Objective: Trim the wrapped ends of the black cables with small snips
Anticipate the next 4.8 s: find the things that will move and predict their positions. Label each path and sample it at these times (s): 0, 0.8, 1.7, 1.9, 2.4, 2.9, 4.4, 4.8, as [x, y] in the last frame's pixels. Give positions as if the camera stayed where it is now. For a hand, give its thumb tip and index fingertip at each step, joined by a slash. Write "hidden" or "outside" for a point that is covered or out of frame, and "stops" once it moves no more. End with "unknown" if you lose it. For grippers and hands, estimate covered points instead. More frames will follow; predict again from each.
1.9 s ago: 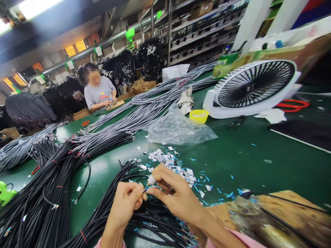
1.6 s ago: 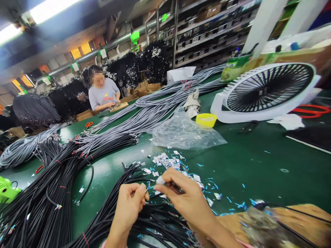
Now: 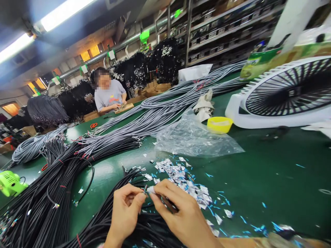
small black snips: [169, 204] [181, 197] [170, 196] [170, 196] [180, 194] [173, 162] [173, 200] [160, 194]
black cable with wrapped end: hidden hidden hidden hidden hidden hidden [139, 199] [132, 194]
left hand: [147, 191]/[148, 199] [146, 193]/[147, 199] [148, 195]/[149, 204] [146, 193]/[148, 206] [141, 183]/[145, 198] [135, 190]/[140, 188] [141, 195]/[148, 200] [133, 189]/[145, 199]
right hand: [153, 192]/[151, 200] [155, 190]/[154, 196] [153, 192]/[153, 202] [152, 193]/[152, 203] [163, 186]/[164, 196] [156, 156]/[161, 177] [146, 191]/[146, 202] [146, 191]/[139, 180]

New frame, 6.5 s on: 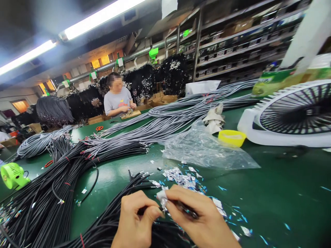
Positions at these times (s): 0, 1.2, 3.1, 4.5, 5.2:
small black snips: [187, 209] [193, 196] hidden [184, 205] [179, 192]
black cable with wrapped end: [153, 206] [153, 197] [143, 201] [149, 207] [152, 201]
left hand: [161, 204]/[165, 220] [158, 197]/[163, 208] [148, 199]/[148, 209] [154, 201]/[157, 217] [157, 194]/[159, 215]
right hand: [163, 195]/[159, 204] [171, 182]/[170, 188] unknown

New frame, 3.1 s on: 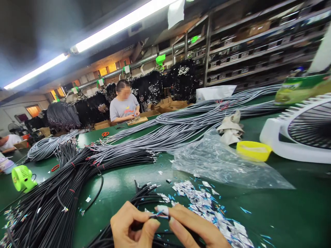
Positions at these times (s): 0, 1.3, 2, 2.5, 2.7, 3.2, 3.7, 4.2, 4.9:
small black snips: hidden [196, 227] [190, 212] [192, 207] [189, 207] [184, 216] [199, 210] [192, 229] [195, 218]
black cable with wrapped end: [149, 217] [155, 225] [159, 219] [158, 219] [157, 219] [158, 218] [158, 217] [162, 220] [160, 220]
left hand: [155, 216]/[154, 227] [161, 219]/[165, 237] [165, 211]/[168, 236] [167, 213]/[168, 239] [163, 214]/[168, 230] [165, 211]/[171, 239] [160, 214]/[166, 224] [168, 214]/[167, 246] [167, 211]/[167, 240]

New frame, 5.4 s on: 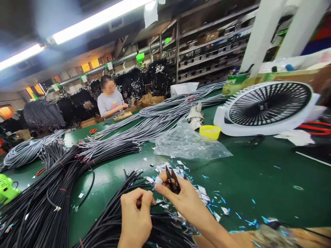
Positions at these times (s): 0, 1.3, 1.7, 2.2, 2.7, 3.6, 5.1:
small black snips: [173, 180] [175, 195] [176, 191] [189, 176] [175, 183] [183, 190] [180, 221]
left hand: [150, 189]/[157, 210] [151, 191]/[149, 218] [152, 188]/[151, 217] [151, 188]/[151, 215] [154, 194]/[157, 207] [154, 186]/[157, 201] [152, 188]/[153, 207]
right hand: [151, 182]/[157, 188] [153, 188]/[161, 198] [154, 194]/[161, 201] [168, 168]/[170, 176] [159, 184]/[162, 195] [160, 180]/[161, 193] [161, 198]/[160, 211]

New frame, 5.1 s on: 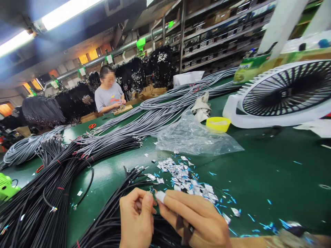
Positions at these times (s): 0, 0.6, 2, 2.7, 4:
small black snips: [184, 229] [185, 199] [185, 203] [183, 206] [183, 200]
black cable with wrapped end: [148, 196] [150, 196] [147, 195] [147, 196] [142, 200]
left hand: [153, 190]/[154, 208] [158, 193]/[157, 203] [154, 192]/[153, 207] [154, 193]/[156, 208] [146, 197]/[148, 203]
right hand: [163, 201]/[161, 215] [158, 187]/[160, 202] [159, 191]/[153, 197] [160, 192]/[157, 200] [155, 193]/[158, 204]

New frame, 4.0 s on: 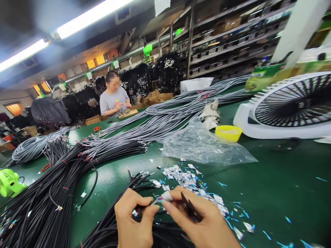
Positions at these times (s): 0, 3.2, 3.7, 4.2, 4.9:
black cable with wrapped end: [148, 205] [149, 205] [146, 203] [152, 211] [156, 205]
left hand: [152, 202]/[155, 208] [147, 201]/[153, 208] [146, 199]/[154, 221] [160, 206]/[161, 216] [163, 204]/[166, 222]

